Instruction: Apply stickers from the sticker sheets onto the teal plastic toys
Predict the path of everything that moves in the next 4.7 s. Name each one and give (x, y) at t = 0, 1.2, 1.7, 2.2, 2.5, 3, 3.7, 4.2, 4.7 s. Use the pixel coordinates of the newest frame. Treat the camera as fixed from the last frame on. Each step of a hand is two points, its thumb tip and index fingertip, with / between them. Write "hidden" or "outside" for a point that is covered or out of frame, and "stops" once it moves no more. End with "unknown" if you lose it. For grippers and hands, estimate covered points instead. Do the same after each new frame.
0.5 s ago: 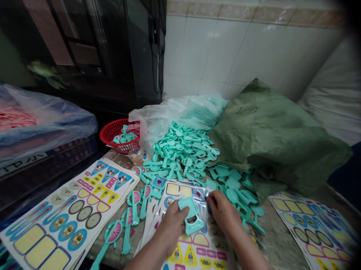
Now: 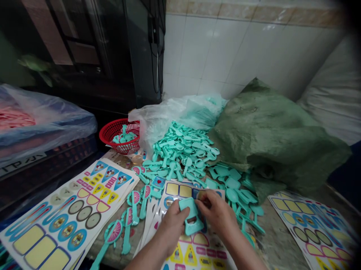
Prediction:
teal toy monitor with stand: (191, 215) (186, 263) (184, 266) (185, 264) (186, 263) (186, 263) (185, 264) (184, 263) (184, 260)
blue square heart sticker: (199, 195) (185, 253) (183, 253) (184, 250) (185, 251) (184, 253) (183, 254) stops
left hand: (194, 206)/(191, 203) (169, 220)/(193, 230) (166, 223)/(189, 236) (169, 222)/(185, 243) (171, 222)/(185, 244) (176, 226)/(189, 238) (174, 227)/(188, 233) (174, 228)/(187, 232) (185, 244)/(192, 240)
right hand: (201, 199)/(205, 203) (196, 247)/(205, 250) (194, 248)/(204, 252) (195, 245)/(205, 249) (196, 246)/(204, 250) (195, 248)/(205, 252) (194, 248)/(203, 251) stops

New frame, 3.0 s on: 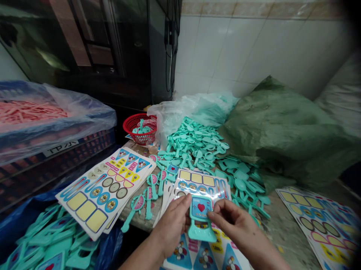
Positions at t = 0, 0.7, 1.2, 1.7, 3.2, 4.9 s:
partly used sticker sheet: (203, 218) (203, 218) (203, 218) (203, 218) (209, 211) (112, 186)
left hand: (193, 193)/(203, 203) (191, 194)/(202, 200) (191, 195)/(201, 200) (201, 206)/(206, 206) (80, 246)/(82, 232) (52, 204)/(61, 198)
right hand: (208, 211)/(216, 217) (207, 212)/(214, 216) (206, 212)/(214, 217) (205, 215)/(213, 219) (238, 222)/(242, 225) (126, 181)/(136, 184)

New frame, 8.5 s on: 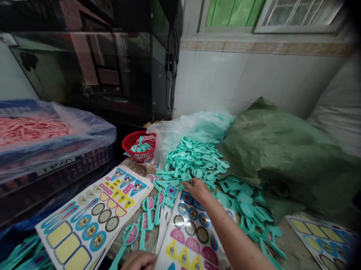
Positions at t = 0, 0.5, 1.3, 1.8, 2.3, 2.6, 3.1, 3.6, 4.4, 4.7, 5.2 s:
teal toy knife with half-round blade: hidden (190, 178) outside (164, 266) (165, 267) (164, 267) outside outside outside outside outside
pink fruit slice sticker: (178, 235) (178, 235) (178, 235) (178, 235) (177, 235) (177, 234) (174, 248) (173, 258) (172, 259) outside (170, 267)
right hand: (185, 184)/(188, 183) (190, 190)/(189, 193) (195, 241)/(190, 245) (188, 230)/(186, 236) (185, 228)/(186, 234) (181, 228)/(186, 232) (180, 243)/(186, 252) (177, 256)/(186, 264) (175, 264)/(185, 267) (185, 256)/(198, 256) (227, 247)/(224, 253)

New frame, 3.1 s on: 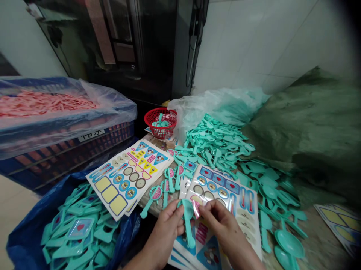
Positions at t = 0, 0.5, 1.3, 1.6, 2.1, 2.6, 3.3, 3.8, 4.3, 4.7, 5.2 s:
teal toy knife with half-round blade: (188, 221) (195, 228) (196, 232) (190, 231) (191, 235) (203, 228) (209, 236) (208, 241) (202, 247) (201, 249) (201, 240)
pink fruit slice sticker: (196, 208) (196, 214) (195, 214) (192, 221) (193, 220) (202, 213) (209, 220) (209, 226) (205, 231) (204, 232) (204, 226)
left hand: (186, 205)/(189, 199) (192, 212)/(194, 204) (194, 217)/(195, 207) (192, 212)/(193, 214) (201, 225)/(197, 213) (197, 206)/(202, 206) (205, 213)/(209, 205) (206, 218)/(209, 209) (202, 220)/(209, 220) (204, 221)/(210, 221) (201, 219)/(203, 212)
right hand: (202, 205)/(206, 213) (200, 213)/(207, 220) (199, 218)/(206, 222) (206, 215)/(217, 218) (249, 216)/(244, 220) (244, 218)/(236, 218) (225, 225)/(222, 223) (221, 225)/(217, 225) (216, 225)/(214, 231) (214, 230)/(213, 233) (214, 230)/(211, 223)

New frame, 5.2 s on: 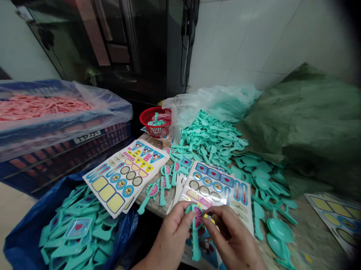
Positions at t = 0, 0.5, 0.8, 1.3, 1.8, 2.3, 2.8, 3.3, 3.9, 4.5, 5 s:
teal toy knife with half-round blade: (195, 230) (195, 228) (194, 228) (195, 238) (194, 251) (197, 246) (193, 228) (193, 226) (193, 228) (195, 230) (198, 235)
pink fruit slice sticker: (198, 218) (197, 216) (196, 215) (199, 225) (199, 234) (201, 230) (192, 212) (193, 213) (193, 214) (194, 217) (198, 220)
left hand: (194, 211)/(197, 204) (194, 211)/(196, 205) (194, 212)/(197, 207) (196, 220)/(200, 217) (196, 221)/(203, 224) (199, 217)/(205, 217) (184, 208)/(186, 202) (184, 214)/(186, 203) (185, 214)/(187, 205) (186, 213)/(188, 204) (191, 214)/(194, 205)
right hand: (207, 220)/(205, 214) (207, 222)/(199, 210) (204, 223)/(197, 211) (203, 220)/(200, 220) (205, 237)/(201, 238) (209, 232)/(204, 225) (203, 237)/(200, 233) (203, 235)/(201, 237) (201, 232)/(199, 234) (205, 232)/(203, 227) (211, 226)/(205, 220)

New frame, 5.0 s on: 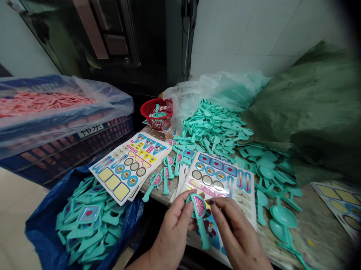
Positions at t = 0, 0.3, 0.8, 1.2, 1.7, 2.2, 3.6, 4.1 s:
teal toy knife with half-round blade: (200, 220) (199, 225) (193, 229) (187, 232) (185, 236) (185, 238) (184, 238) (182, 243)
pink fruit slice sticker: (200, 205) (201, 211) (199, 214) (194, 222) (195, 227) (192, 231) (194, 231) (193, 234)
left hand: (193, 201)/(196, 192) (196, 203)/(198, 191) (193, 204)/(198, 196) (193, 206)/(200, 207) (196, 209)/(204, 210) (196, 212)/(204, 213) (195, 211)/(203, 216) (195, 214)/(202, 225)
right hand: (212, 211)/(206, 206) (211, 207)/(210, 205) (208, 211)/(206, 212) (205, 214)/(205, 220) (203, 218)/(203, 218) (201, 223)/(195, 218) (200, 223)/(197, 227) (201, 229)/(198, 231)

